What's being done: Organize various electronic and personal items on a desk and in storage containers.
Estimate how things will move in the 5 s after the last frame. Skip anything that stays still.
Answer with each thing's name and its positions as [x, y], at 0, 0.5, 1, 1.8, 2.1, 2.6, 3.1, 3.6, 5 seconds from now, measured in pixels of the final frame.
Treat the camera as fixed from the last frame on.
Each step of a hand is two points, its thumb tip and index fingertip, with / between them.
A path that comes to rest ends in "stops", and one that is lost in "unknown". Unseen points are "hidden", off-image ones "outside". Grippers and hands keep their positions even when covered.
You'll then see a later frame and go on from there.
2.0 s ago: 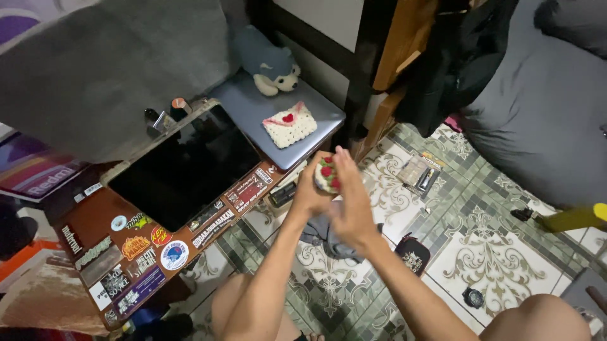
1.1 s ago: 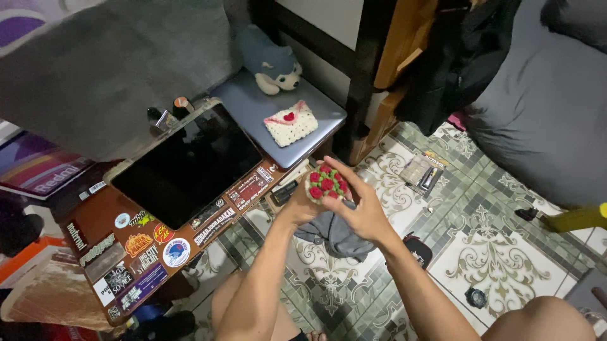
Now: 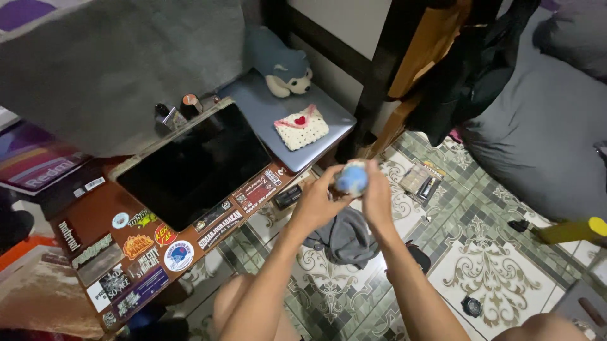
small crocheted flower pot with red roses: [352, 178] [340, 158] [335, 141] [264, 139] [178, 152] outside outside outside outside
white crocheted envelope pouch with red heart: [302, 128] [302, 128] [302, 128] [302, 128] [302, 128] [297, 146] [300, 151] [313, 152] outside
left hand: [345, 196]/[342, 170] [343, 177]/[336, 146] [337, 164]/[329, 147] [286, 147]/[262, 128] [178, 157]/[173, 141] outside outside outside [1, 152]/outside
right hand: [366, 165]/[354, 166] [375, 153]/[364, 147] [351, 147]/[358, 131] [311, 127]/[308, 119] [308, 149]/[312, 130] [304, 149]/[310, 131] [322, 151]/[319, 137] [338, 153]/[331, 147] [87, 151]/[81, 114]

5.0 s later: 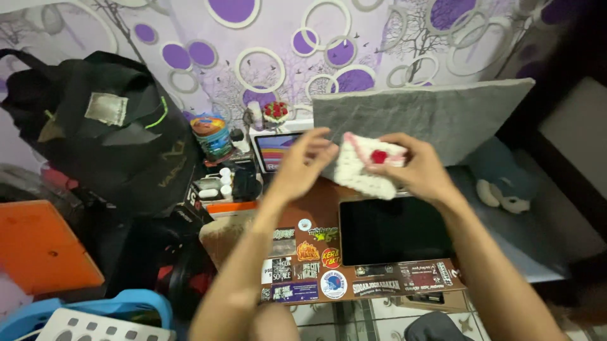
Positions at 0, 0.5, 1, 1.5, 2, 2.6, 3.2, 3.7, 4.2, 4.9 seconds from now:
white crocheted envelope pouch with red heart: [369, 166] [321, 169] [314, 171] [313, 173] [312, 180] [315, 180] [309, 171] [292, 116] [301, 72] [321, 100]
left hand: [334, 150]/[329, 133] [319, 170]/[312, 152] [315, 169]/[309, 155] [316, 171]/[308, 155] [312, 169]/[308, 162] [300, 164]/[298, 158] [304, 172]/[301, 161] [291, 169]/[290, 162] stops
right hand: [372, 171]/[379, 146] [377, 146]/[373, 137] [348, 154]/[343, 163] [345, 154]/[342, 144] [332, 174]/[331, 154] [341, 169]/[331, 170] [328, 169]/[322, 153] [315, 99]/[309, 90] [317, 61]/[321, 53] [339, 82]/[329, 73]

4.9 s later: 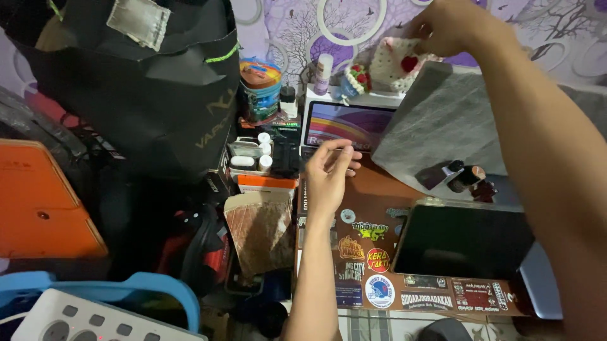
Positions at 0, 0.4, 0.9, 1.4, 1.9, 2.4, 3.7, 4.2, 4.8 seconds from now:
small crocheted flower pot with red roses: [355, 81] [350, 94] [349, 105] [341, 106] [341, 100] [343, 100] [352, 63] [351, 66] [348, 82]
white crocheted envelope pouch with red heart: [400, 65] [394, 65] [390, 75] [391, 76] [387, 86] stops
left hand: [349, 148]/[351, 144] [358, 119]/[339, 92] [353, 119]/[335, 97] [351, 119]/[326, 105] [354, 113]/[338, 105] [335, 112]/[344, 110] [318, 115]/[330, 112] [318, 117]/[330, 115] [320, 121]/[329, 119]
right hand: [423, 46]/[411, 31] [416, 54]/[404, 37] [409, 64]/[399, 46] [411, 63]/[408, 48] [407, 40]/[408, 30] [361, 113]/[333, 81] [351, 81]/[349, 57] [350, 84]/[355, 56] [350, 76]/[359, 49]

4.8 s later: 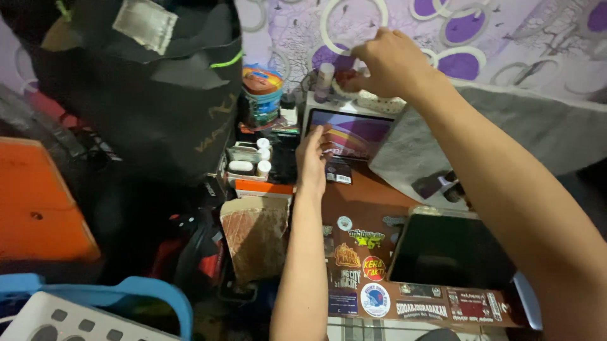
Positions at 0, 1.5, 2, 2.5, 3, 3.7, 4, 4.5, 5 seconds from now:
black tablet in a clear case: [453, 249] [497, 276] [514, 302] [510, 301] [514, 309] [523, 319] [527, 323] [524, 324] [521, 322]
left hand: [318, 129]/[327, 128] [457, 288]/[444, 281] [479, 316]/[465, 304] [479, 318]/[463, 306] [474, 316]/[458, 302] [486, 327]/[474, 319] [488, 330]/[476, 321] [482, 339]/[461, 315] [479, 340]/[467, 313]
right hand: [348, 86]/[357, 61] [561, 316]/[571, 266] outside/[587, 289] [575, 338]/[577, 293] outside/[581, 294] outside/[573, 286] outside/[579, 288] outside/[587, 294] outside/[584, 292]

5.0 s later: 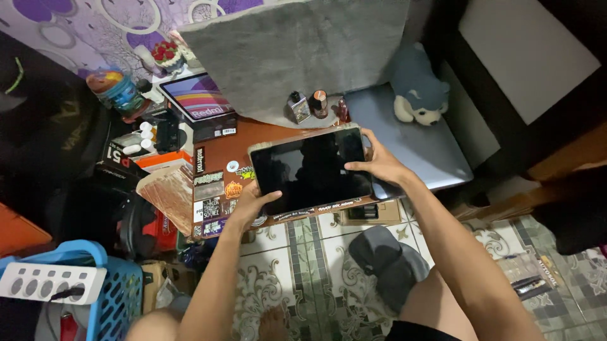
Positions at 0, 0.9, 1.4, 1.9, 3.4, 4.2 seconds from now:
black tablet in a clear case: [311, 170] [303, 173] [303, 174] [299, 173] [296, 175] [298, 161]
left hand: [280, 194]/[277, 180] [272, 193]/[269, 178] [258, 203]/[263, 195] [268, 181]/[274, 160] [277, 176]/[285, 159] [338, 123]/[353, 106]
right hand: [347, 167]/[355, 131] [302, 165]/[290, 138] [299, 168]/[295, 155] [290, 165]/[292, 152] [285, 169]/[284, 152] [362, 136]/[369, 110]

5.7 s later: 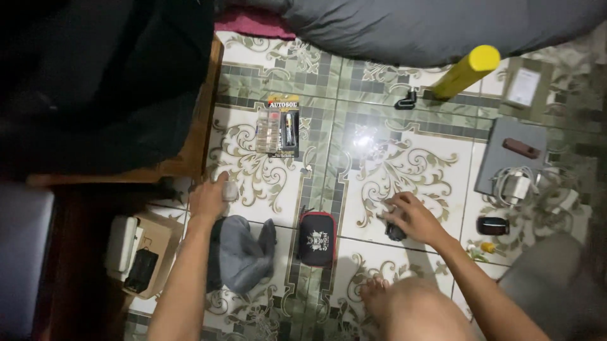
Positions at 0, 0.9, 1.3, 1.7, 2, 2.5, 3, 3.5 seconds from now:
small clear plastic container: [229, 190] [301, 167] [255, 213] hidden hidden hidden hidden hidden
left hand: [222, 199]/[225, 174] [300, 186]/[304, 146] [226, 320]/[208, 254] unknown
right hand: [389, 216]/[387, 201] [337, 199]/[336, 146] [262, 285]/[227, 198] unknown

